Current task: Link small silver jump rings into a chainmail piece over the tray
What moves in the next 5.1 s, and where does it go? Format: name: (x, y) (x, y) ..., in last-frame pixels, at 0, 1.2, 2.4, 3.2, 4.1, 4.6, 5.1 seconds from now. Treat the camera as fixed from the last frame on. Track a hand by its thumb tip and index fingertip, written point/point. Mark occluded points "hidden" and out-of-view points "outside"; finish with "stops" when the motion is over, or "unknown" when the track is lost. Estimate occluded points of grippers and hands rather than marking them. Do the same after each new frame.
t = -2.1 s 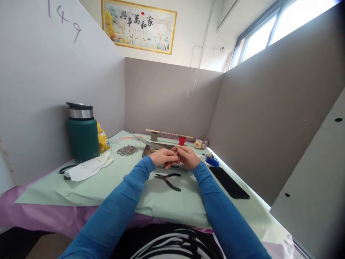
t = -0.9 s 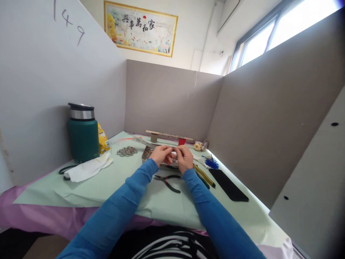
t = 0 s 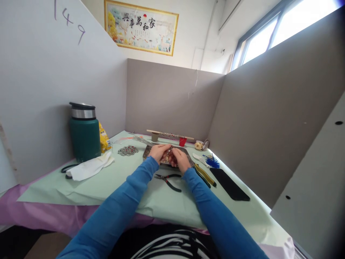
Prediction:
right hand: (173, 148)/(171, 156) (176, 145)/(174, 150) (172, 149)/(171, 157) (177, 146)/(170, 155) (179, 149)/(176, 147) (173, 150)/(172, 155) (173, 151)/(175, 157)

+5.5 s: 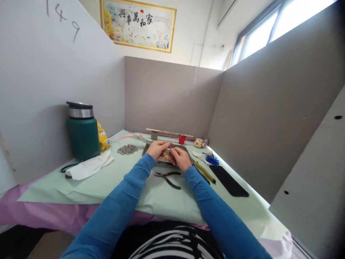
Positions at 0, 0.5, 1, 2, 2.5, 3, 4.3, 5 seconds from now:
left hand: (172, 143)/(172, 145) (175, 150)/(174, 152) (172, 144)/(171, 145) (175, 146)/(174, 149) (173, 144)/(172, 145) stops
right hand: (170, 149)/(171, 155) (176, 147)/(176, 150) (173, 147)/(173, 152) (177, 145)/(176, 148) (175, 146)/(175, 150) (172, 147)/(172, 155) stops

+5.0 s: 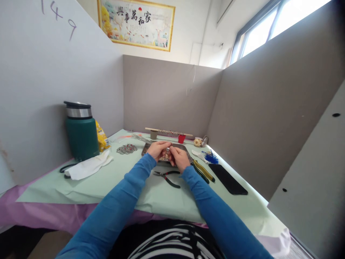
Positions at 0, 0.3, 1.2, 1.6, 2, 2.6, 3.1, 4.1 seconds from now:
left hand: (172, 143)/(172, 145) (174, 146)/(173, 149) (171, 144)/(170, 145) (172, 144)/(172, 146) (171, 143)/(171, 146) (170, 145)/(169, 147) (167, 144)/(166, 148) (166, 143)/(168, 146)
right hand: (170, 147)/(170, 155) (174, 145)/(174, 148) (169, 150)/(170, 157) (169, 148)/(170, 158) (169, 148)/(170, 157) (172, 150)/(172, 158) (169, 158)/(170, 158) unknown

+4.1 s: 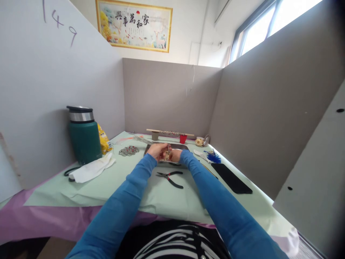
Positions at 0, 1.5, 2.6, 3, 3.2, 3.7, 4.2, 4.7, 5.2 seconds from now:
small silver chainmail piece: (167, 147) (175, 152) (168, 146) (168, 146) (169, 147) (169, 147) (166, 145) (164, 144) (167, 146)
left hand: (167, 144)/(170, 146) (178, 153)/(176, 157) (168, 144)/(169, 147) (168, 144)/(170, 147) (170, 145)/(172, 148) (170, 146)/(172, 148) (167, 143)/(168, 145) (164, 141)/(166, 143) (168, 144)/(170, 146)

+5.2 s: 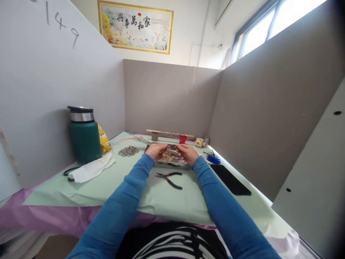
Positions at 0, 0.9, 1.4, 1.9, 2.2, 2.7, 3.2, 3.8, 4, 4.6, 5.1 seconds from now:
small silver chainmail piece: (167, 147) (174, 155) (174, 154) (174, 155) (174, 154) (173, 149) (171, 148) (172, 148) (173, 148) (173, 149) (174, 151)
small silver jump ring: (176, 147) (182, 142) (182, 142) (182, 142) (182, 142) (183, 142) (173, 147) hidden hidden hidden hidden
left hand: (168, 145)/(170, 147) (176, 155)/(174, 159) (176, 155)/(175, 159) (175, 155)/(174, 159) (175, 154)/(174, 157) (173, 148)/(175, 150) (171, 147)/(172, 150) (171, 148)/(173, 149) (172, 147)/(174, 149) (172, 148)/(174, 150) (175, 152)/(174, 156)
right hand: (177, 145)/(176, 147) (183, 142)/(183, 142) (184, 143)/(183, 142) (183, 144)/(182, 143) (183, 143)/(181, 141) (188, 140)/(183, 143) (174, 148)/(173, 147) (174, 148)/(174, 147) (174, 148)/(174, 147) (175, 148)/(176, 150) (175, 149)/(177, 153)

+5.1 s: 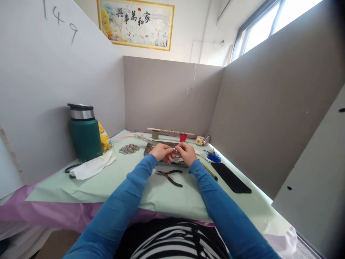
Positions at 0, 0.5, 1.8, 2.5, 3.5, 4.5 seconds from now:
left hand: (176, 150)/(175, 154) (177, 151)/(175, 156) (178, 151)/(177, 157) (174, 151)/(173, 157) (178, 147)/(177, 152) (176, 146)/(177, 143)

